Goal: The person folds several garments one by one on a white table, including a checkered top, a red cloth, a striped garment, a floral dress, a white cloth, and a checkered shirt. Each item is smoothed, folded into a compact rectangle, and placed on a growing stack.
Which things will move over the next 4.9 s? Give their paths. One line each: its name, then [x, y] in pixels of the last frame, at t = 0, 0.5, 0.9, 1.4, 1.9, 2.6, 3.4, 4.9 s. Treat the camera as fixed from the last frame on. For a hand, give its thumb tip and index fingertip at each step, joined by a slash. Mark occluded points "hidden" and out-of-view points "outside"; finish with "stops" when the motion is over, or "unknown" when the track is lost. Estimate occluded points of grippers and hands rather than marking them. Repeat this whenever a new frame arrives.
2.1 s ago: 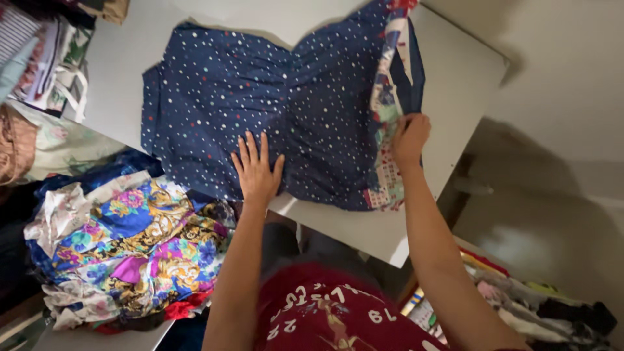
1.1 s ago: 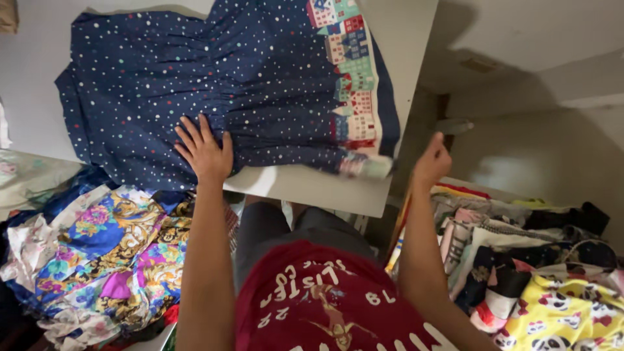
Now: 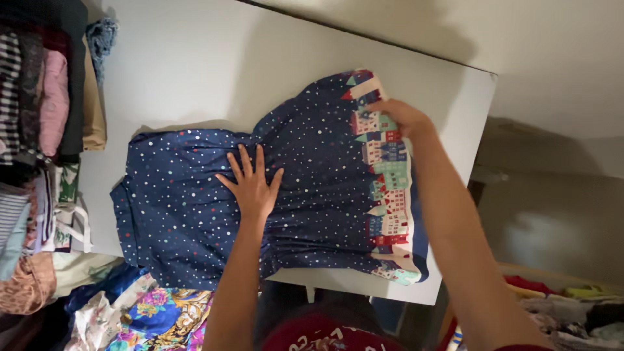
navy polka-dot dress with house-print hem: [273, 195] [278, 190] [278, 190] [278, 190] [278, 190] [259, 195] [254, 193] [254, 187]
left hand: [281, 170]/[258, 147] [294, 166]/[270, 142] [305, 157]/[281, 134] [222, 241]/[194, 222] [235, 250]/[226, 233] [177, 289]/[176, 280] [255, 230]/[228, 216] [126, 205]/[128, 198]
right hand: [369, 111]/[364, 111] [334, 144]/[336, 126] [421, 126]/[450, 110] [349, 207]/[354, 181] [299, 258]/[288, 234] [392, 194]/[387, 191] [289, 220]/[288, 191] [358, 79]/[352, 79]

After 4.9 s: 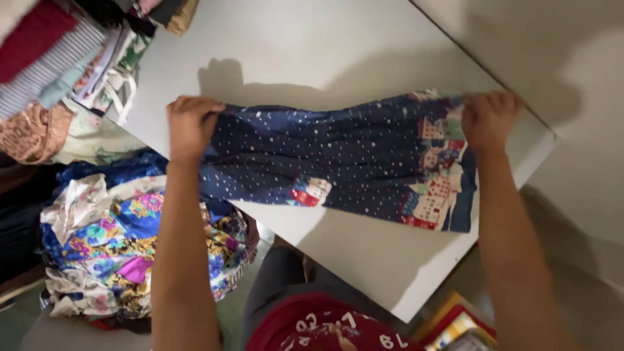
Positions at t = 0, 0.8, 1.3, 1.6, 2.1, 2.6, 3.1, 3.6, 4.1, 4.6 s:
navy polka-dot dress with house-print hem: [331, 156] [323, 161] [323, 161] [324, 159] [325, 157] [284, 159] [275, 161] [302, 165] [319, 177] [304, 190]
left hand: [215, 114]/[221, 109] [329, 156]/[326, 132] [331, 159]/[327, 136] [377, 183]/[379, 156] [385, 184]/[388, 162] [323, 174]/[314, 162] [329, 185]/[323, 162] [353, 195]/[347, 166] [249, 166]/[270, 159] [258, 192]/[233, 175]
right hand: [474, 108]/[469, 105] [338, 158]/[350, 133] [445, 171]/[463, 155] [449, 207]/[472, 213] [438, 158]/[445, 152] [339, 218]/[338, 204] [337, 175]/[346, 154] [388, 162]/[390, 160] [360, 177]/[369, 161] [314, 201]/[323, 177]

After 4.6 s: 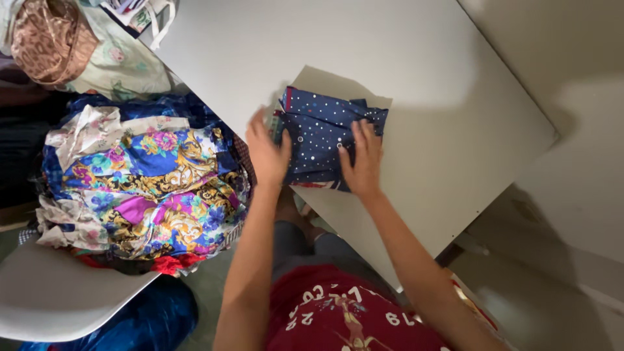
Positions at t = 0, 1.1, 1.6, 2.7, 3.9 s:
navy polka-dot dress with house-print hem: [330, 138] [322, 108] [318, 135] [183, 6] outside
left hand: [284, 135]/[262, 113] [277, 115]/[309, 115] [289, 146]/[285, 142] [90, 27]/[142, 25] outside
right hand: [340, 149]/[353, 125] [347, 140]/[352, 117] [328, 204]/[321, 186] [233, 20]/[237, 15] outside

